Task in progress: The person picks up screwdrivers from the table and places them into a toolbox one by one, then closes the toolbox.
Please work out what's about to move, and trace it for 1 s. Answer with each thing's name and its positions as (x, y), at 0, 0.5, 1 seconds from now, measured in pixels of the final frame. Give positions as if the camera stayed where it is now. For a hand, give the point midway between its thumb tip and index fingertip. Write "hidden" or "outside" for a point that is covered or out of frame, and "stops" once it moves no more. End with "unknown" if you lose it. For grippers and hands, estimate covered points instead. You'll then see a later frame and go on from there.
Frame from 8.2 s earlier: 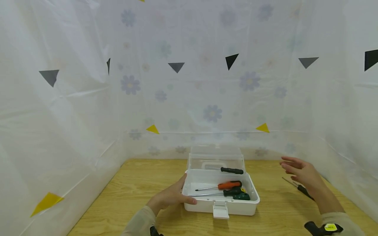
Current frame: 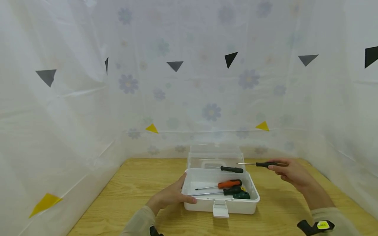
slim black-handled screwdriver: (262, 165) (249, 165) hidden
right hand: (269, 164) (257, 165) unknown

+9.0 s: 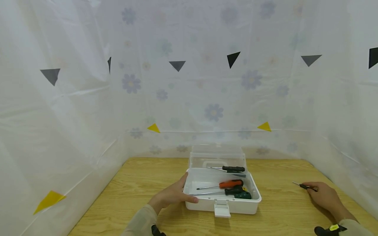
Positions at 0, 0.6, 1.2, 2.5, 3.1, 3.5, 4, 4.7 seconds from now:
small black precision screwdriver: (307, 187) (306, 187) (306, 184) (290, 169) (286, 165) (281, 165) (276, 166) (267, 164)
right hand: (307, 187) (308, 187) (308, 183) (292, 170) (289, 165) (286, 165) (280, 165) (272, 164)

